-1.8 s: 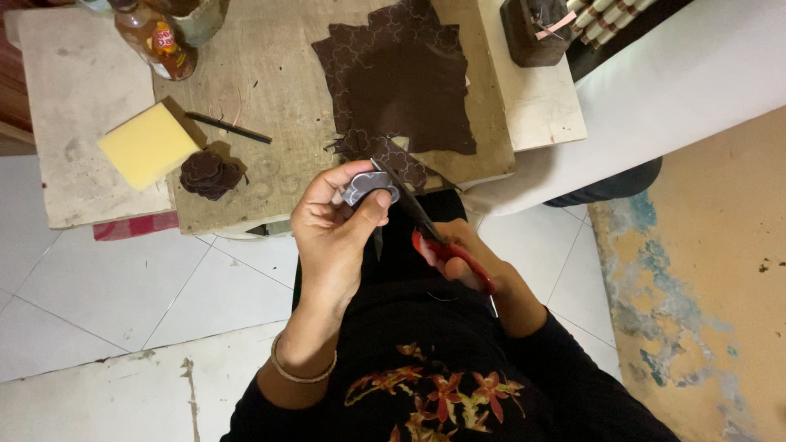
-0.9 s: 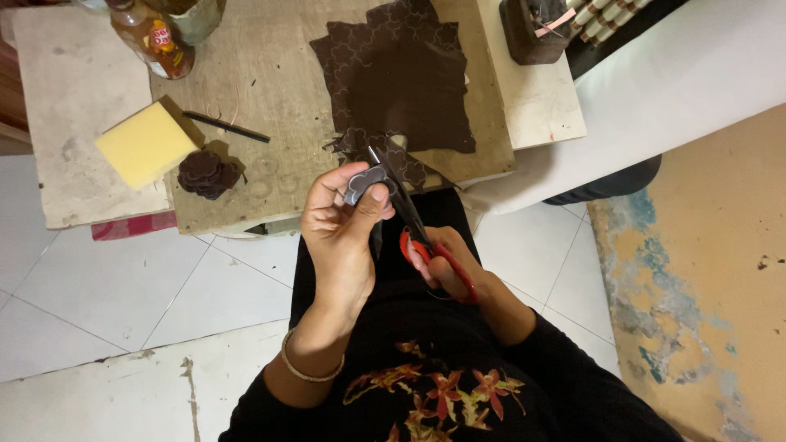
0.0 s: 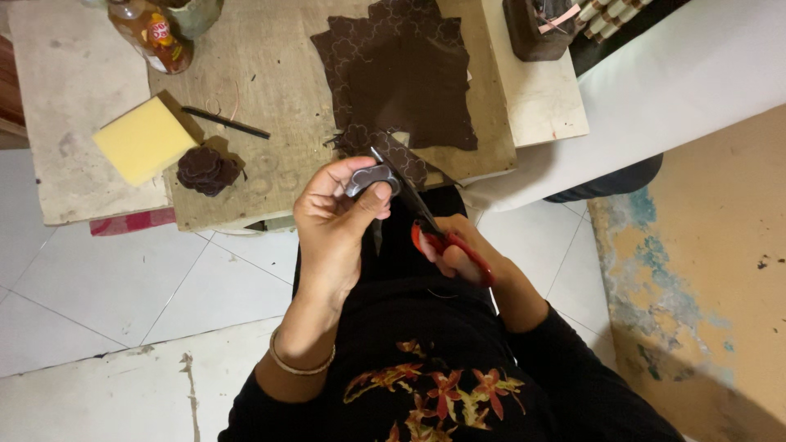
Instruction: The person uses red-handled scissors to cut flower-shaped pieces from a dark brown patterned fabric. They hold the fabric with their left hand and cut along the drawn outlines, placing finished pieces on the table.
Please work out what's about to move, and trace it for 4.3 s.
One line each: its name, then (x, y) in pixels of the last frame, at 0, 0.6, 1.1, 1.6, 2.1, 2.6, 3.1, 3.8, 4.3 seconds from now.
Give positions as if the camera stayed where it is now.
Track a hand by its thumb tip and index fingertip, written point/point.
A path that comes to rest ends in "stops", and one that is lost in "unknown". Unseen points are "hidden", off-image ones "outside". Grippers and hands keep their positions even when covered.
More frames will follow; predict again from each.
red-handled scissors: (427, 219) (432, 201) (461, 185) (424, 208) (415, 215) stops
brown fabric flower cutout: (371, 179) (355, 160) (406, 193) (368, 171) (369, 175) (371, 178) (372, 179) (363, 177) (365, 175)
left hand: (384, 186)/(371, 162) (366, 166)/(362, 147) (403, 207)/(402, 173) (377, 174)/(369, 158) (381, 179)/(370, 163) stops
right hand: (460, 257)/(441, 257) (455, 227)/(434, 231) (415, 208)/(420, 199) (416, 244)/(408, 224) (417, 251)/(407, 241) (418, 257)/(413, 247) (447, 258)/(426, 251) (449, 259)/(411, 235) (444, 258)/(411, 238)

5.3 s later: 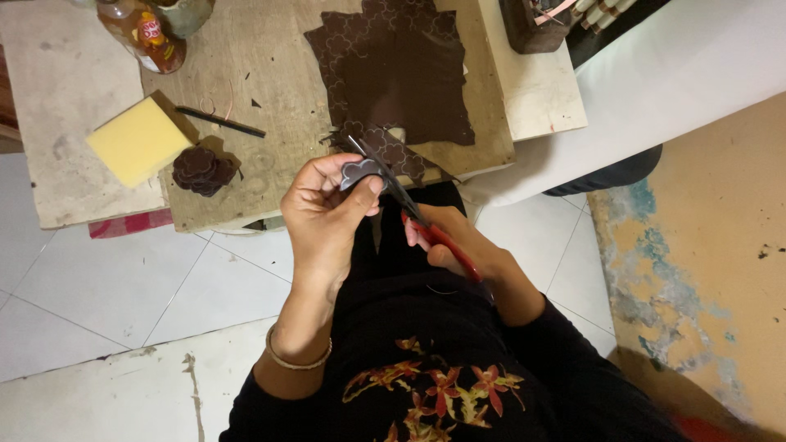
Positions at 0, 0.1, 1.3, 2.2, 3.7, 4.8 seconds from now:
red-handled scissors: (416, 215) (416, 213) (429, 187) (442, 189) (427, 195) (423, 232)
brown fabric flower cutout: (362, 174) (363, 174) (333, 165) (192, 160) (195, 166) (195, 166)
brown fabric strip with flower outlines: (391, 153) (391, 153) (391, 153) (391, 153) (335, 123) (346, 136)
left hand: (374, 179)/(361, 161) (376, 179)/(363, 161) (319, 158)/(324, 151) (205, 154)/(179, 149) (342, 146)/(333, 137) (386, 188)/(380, 182)
right hand: (434, 255)/(419, 241) (441, 256)/(418, 242) (416, 198)/(421, 205) (432, 186)/(419, 204) (419, 188)/(406, 199) (424, 277)/(414, 255)

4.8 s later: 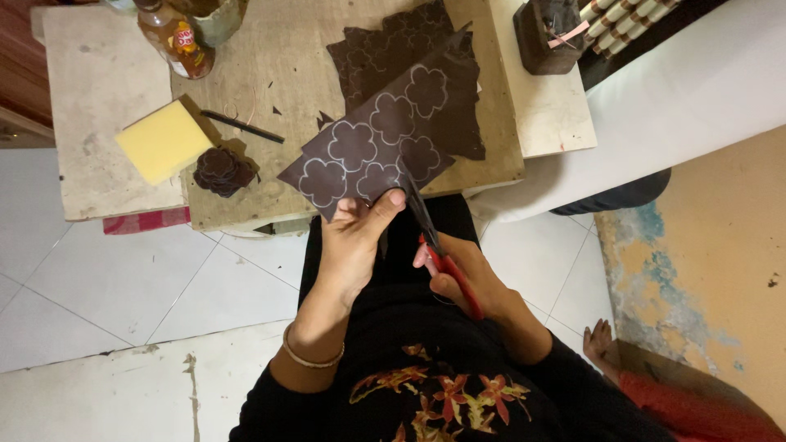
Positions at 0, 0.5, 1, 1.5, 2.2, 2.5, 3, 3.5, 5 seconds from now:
red-handled scissors: (432, 242) (441, 243) (459, 230) (458, 214) (441, 241) (440, 244) (435, 245) (434, 245) (444, 246)
brown fabric strip with flower outlines: (375, 141) (371, 149) (386, 145) (347, 128) (361, 129) (365, 135) (365, 132) (370, 131) (398, 148)
left hand: (399, 197)/(393, 191) (358, 204)/(357, 206) (346, 190)/(367, 162) (360, 185)/(350, 155) (381, 195)/(367, 160) (387, 193)/(372, 165) (387, 198)/(370, 162) (386, 198)/(368, 160) (395, 214)/(388, 163)
right hand: (433, 285)/(423, 264) (442, 281)/(434, 260) (444, 266)/(447, 240) (450, 254)/(438, 228) (440, 286)/(437, 256) (438, 285)/(438, 260) (449, 288)/(449, 273) (442, 283)/(452, 278) (462, 282)/(458, 264)

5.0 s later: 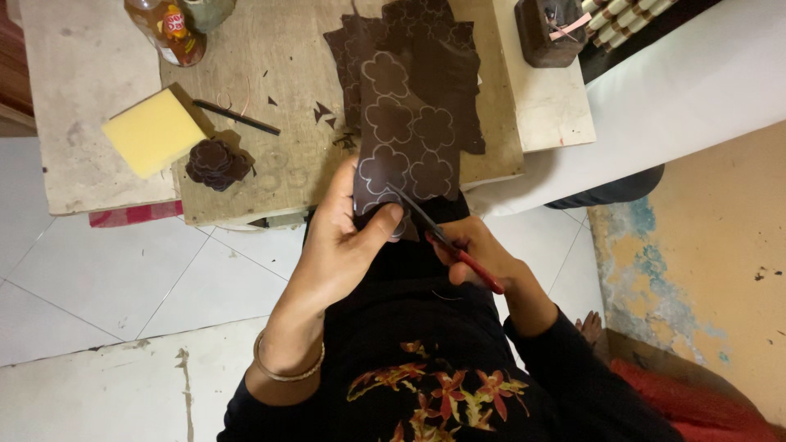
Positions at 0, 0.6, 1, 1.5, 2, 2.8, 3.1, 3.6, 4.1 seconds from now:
red-handled scissors: (445, 242) (445, 237) (448, 238) (468, 241) (478, 239) (470, 243) (466, 244) (456, 243) (432, 242)
brown fabric strip with flower outlines: (400, 142) (401, 150) (430, 150) (451, 161) (462, 163) (456, 172) (452, 174) (445, 181) (433, 177)
left hand: (397, 210)/(390, 157) (394, 203)/(380, 169) (404, 221)/(401, 151) (402, 231)/(409, 162) (399, 241)/(419, 168) (368, 231)/(413, 173) (364, 229)/(412, 175) (365, 231)/(412, 178) (363, 218)/(405, 168)
right hand: (463, 279)/(458, 259) (465, 274)/(446, 256) (471, 279)/(445, 253) (494, 273)/(445, 216) (496, 271)/(474, 243) (485, 268)/(455, 255) (481, 267)/(440, 247) (472, 270)/(435, 246) (446, 265)/(444, 268)

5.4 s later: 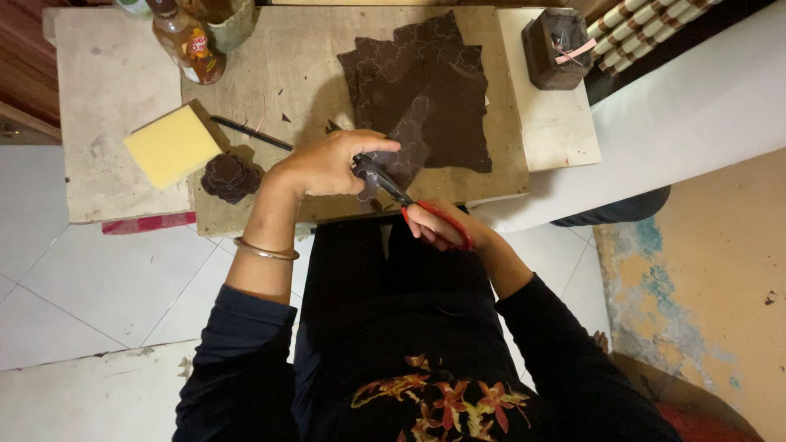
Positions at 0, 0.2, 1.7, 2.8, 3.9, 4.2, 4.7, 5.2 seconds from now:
red-handled scissors: (409, 203) (408, 200) (430, 235) (433, 245) (445, 246) (442, 242) (432, 223) (455, 212)
brown fabric strip with flower outlines: (405, 147) (408, 142) (358, 155) stops
brown fabric flower cutout: (367, 179) (367, 181) (398, 199) (398, 211) (386, 210) (383, 205) (386, 183) (400, 190)
left hand: (359, 187)/(400, 145) (357, 189)/(396, 141) (395, 200)/(390, 192) (410, 217)/(411, 206) (404, 213)/(394, 204) (400, 208)/(389, 196) (399, 185)/(392, 175) (396, 187)/(386, 182)
right hand: (411, 209)/(421, 235) (406, 204)/(420, 232) (425, 268)/(413, 247) (435, 284)/(420, 269) (467, 290)/(445, 270) (453, 283)/(444, 263) (433, 238)/(439, 256) (424, 232)/(424, 216)

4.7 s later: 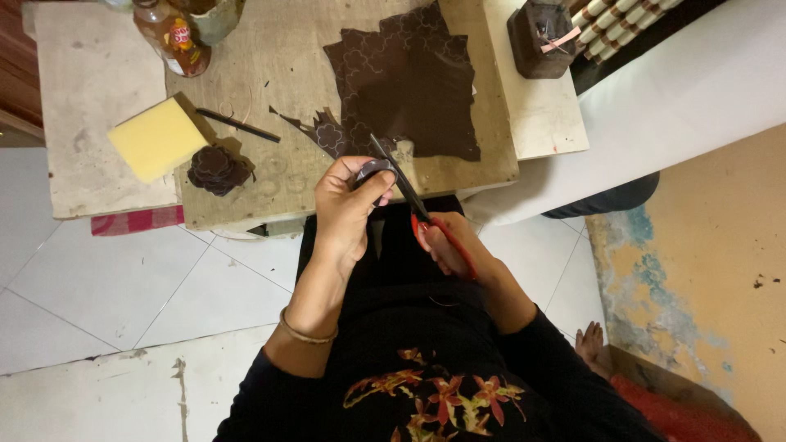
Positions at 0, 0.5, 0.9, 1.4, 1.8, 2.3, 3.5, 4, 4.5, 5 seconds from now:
red-handled scissors: (422, 214) (444, 201) (455, 176) (413, 225) (410, 230) (411, 230) (420, 232) (426, 236) (429, 238) (431, 240)
brown fabric flower cutout: (375, 173) (388, 180) (396, 194) (374, 182) (372, 184) (372, 184) (369, 190) (373, 192) (377, 195) (377, 197)
left hand: (387, 175)/(380, 165) (384, 177)/(374, 172) (404, 207)/(398, 188) (383, 190)/(368, 172) (385, 192)/(372, 178) (383, 192)/(372, 177) (381, 194)/(375, 184) (387, 198)/(378, 185) (391, 202)/(381, 186) (392, 205)/(377, 187)
right hand: (424, 228)/(430, 247) (414, 222)/(414, 206) (414, 197)/(418, 191) (404, 255)/(399, 236) (403, 260)/(402, 249) (406, 254)/(411, 259) (413, 262)/(426, 255) (436, 273)/(437, 261) (436, 276)/(430, 263) (455, 277)/(438, 265)

